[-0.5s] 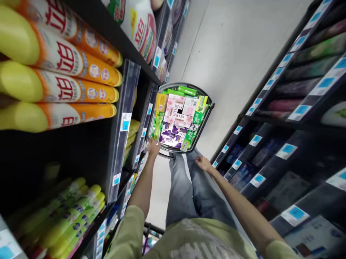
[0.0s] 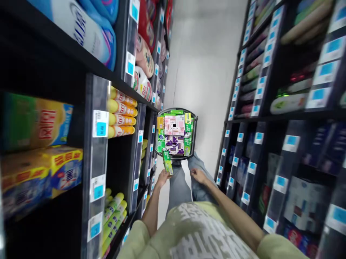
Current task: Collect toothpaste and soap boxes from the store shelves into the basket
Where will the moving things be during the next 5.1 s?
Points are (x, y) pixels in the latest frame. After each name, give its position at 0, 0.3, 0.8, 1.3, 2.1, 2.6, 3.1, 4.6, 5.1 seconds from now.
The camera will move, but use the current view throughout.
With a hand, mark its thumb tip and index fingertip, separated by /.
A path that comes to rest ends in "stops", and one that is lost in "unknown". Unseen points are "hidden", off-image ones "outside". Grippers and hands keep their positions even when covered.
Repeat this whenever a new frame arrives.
green Darlie toothpaste box: (168, 163) (173, 175) (189, 212) outside outside outside outside outside outside
left hand: (171, 170)/(172, 170) (177, 189)/(176, 181) (192, 238)/(188, 216) unknown
right hand: (191, 173)/(190, 173) (179, 185)/(180, 182) (185, 222)/(195, 221) outside outside outside outside outside outside

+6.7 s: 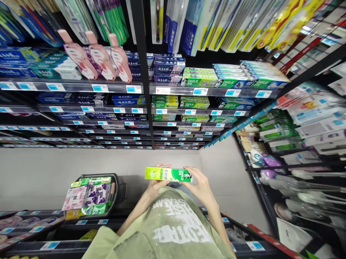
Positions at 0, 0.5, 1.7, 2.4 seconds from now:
green Darlie toothpaste box: (168, 174) (167, 172) (193, 168) (226, 158)
left hand: (169, 180)/(164, 163) (171, 177)/(165, 163) (179, 168)/(183, 160) (207, 127)/(206, 118)
right hand: (182, 181)/(183, 167) (178, 180)/(179, 166) (205, 168)/(204, 162) (240, 159)/(232, 158)

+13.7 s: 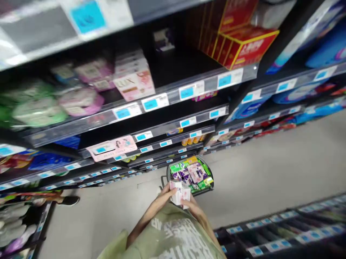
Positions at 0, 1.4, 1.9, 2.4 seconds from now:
pink LUX soap box: (176, 191) (126, 185) (140, 186) (143, 190)
pink LUX soap box: (185, 197) (161, 207) (158, 207) (155, 205)
left hand: (176, 188)/(177, 181) (114, 178)/(131, 167) (131, 175)/(146, 178) (141, 194)/(143, 175)
right hand: (181, 198)/(180, 190) (160, 220)/(151, 196) (156, 219)/(150, 193) (154, 221)/(150, 197)

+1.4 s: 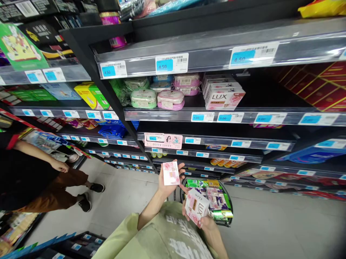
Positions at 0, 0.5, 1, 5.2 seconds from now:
pink LUX soap box: (171, 173) (182, 179) (184, 183) hidden
left hand: (164, 162)/(177, 159) (178, 166)/(187, 174) (184, 186)/(185, 171) unknown
right hand: (199, 217)/(185, 193) (198, 214)/(186, 190) (192, 215)/(188, 193) unknown

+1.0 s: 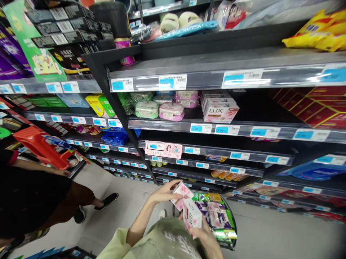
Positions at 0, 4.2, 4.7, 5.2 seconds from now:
pink LUX soap box: (192, 215) hidden hidden (272, 201)

